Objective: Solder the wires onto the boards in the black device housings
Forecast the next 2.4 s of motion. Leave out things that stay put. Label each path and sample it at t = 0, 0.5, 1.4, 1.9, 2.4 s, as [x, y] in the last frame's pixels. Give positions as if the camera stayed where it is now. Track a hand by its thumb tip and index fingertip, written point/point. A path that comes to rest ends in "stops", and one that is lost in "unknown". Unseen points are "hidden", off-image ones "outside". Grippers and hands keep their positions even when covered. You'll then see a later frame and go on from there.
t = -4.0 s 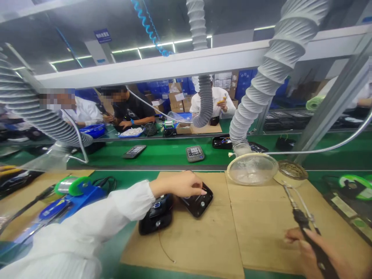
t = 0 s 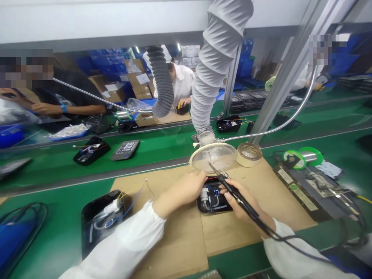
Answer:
black soldering iron: [232, 191] [258, 181] [248, 183] [253, 182] [250, 187]
left hand: [205, 180]/[204, 182] [203, 180]/[202, 186] [201, 188]/[208, 184] [203, 179]/[203, 183] [203, 183]/[203, 189]
right hand: [226, 193]/[224, 180] [252, 179]/[250, 176] [242, 182]/[241, 177] [245, 181]/[246, 177] [241, 188]/[240, 184]

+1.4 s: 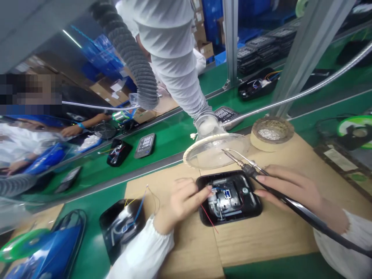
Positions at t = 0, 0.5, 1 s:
black soldering iron: [270, 188] [280, 187] [275, 192]
left hand: [205, 193]/[212, 189] [205, 181]/[207, 185] [208, 185]/[210, 192]
right hand: [261, 185]/[257, 180] [266, 183]/[267, 180] [261, 192]/[257, 189]

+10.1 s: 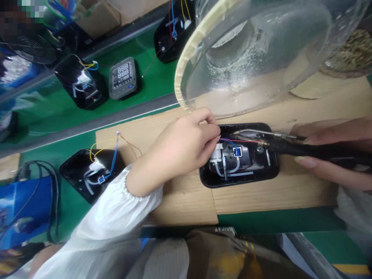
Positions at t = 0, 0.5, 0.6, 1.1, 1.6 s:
black soldering iron: [302, 151] hidden hidden outside outside
black device housing with wires: [238, 155] [239, 159] [244, 162] [256, 171] [268, 173]
left hand: [215, 137]/[214, 142] [221, 130]/[216, 136] [225, 127]/[214, 138] [279, 128]/[242, 138] [290, 144]/[276, 156]

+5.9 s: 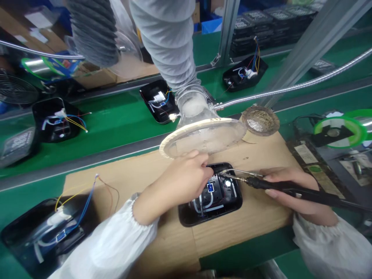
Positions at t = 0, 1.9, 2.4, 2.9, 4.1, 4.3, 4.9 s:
black soldering iron: [279, 187] hidden hidden [260, 166] [262, 166] [263, 170] [268, 175]
black device housing with wires: [210, 195] outside stops
black device housing with wires: [159, 101] hidden [152, 120] [121, 236] [168, 264] [168, 264] [175, 239]

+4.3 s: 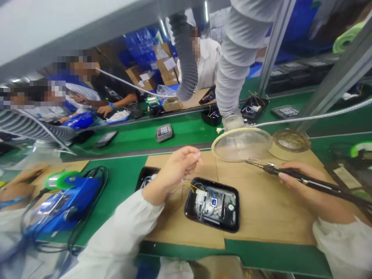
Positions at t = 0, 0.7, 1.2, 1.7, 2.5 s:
black soldering iron: [288, 174] [291, 177] [302, 177] [304, 178] [298, 179]
black device housing with wires: [212, 204] [212, 204] [236, 203] [240, 203] [244, 204]
left hand: [200, 154]/[197, 157] [201, 186]/[202, 189] [227, 181]/[224, 186] [234, 187]/[228, 194] [237, 197]/[234, 200]

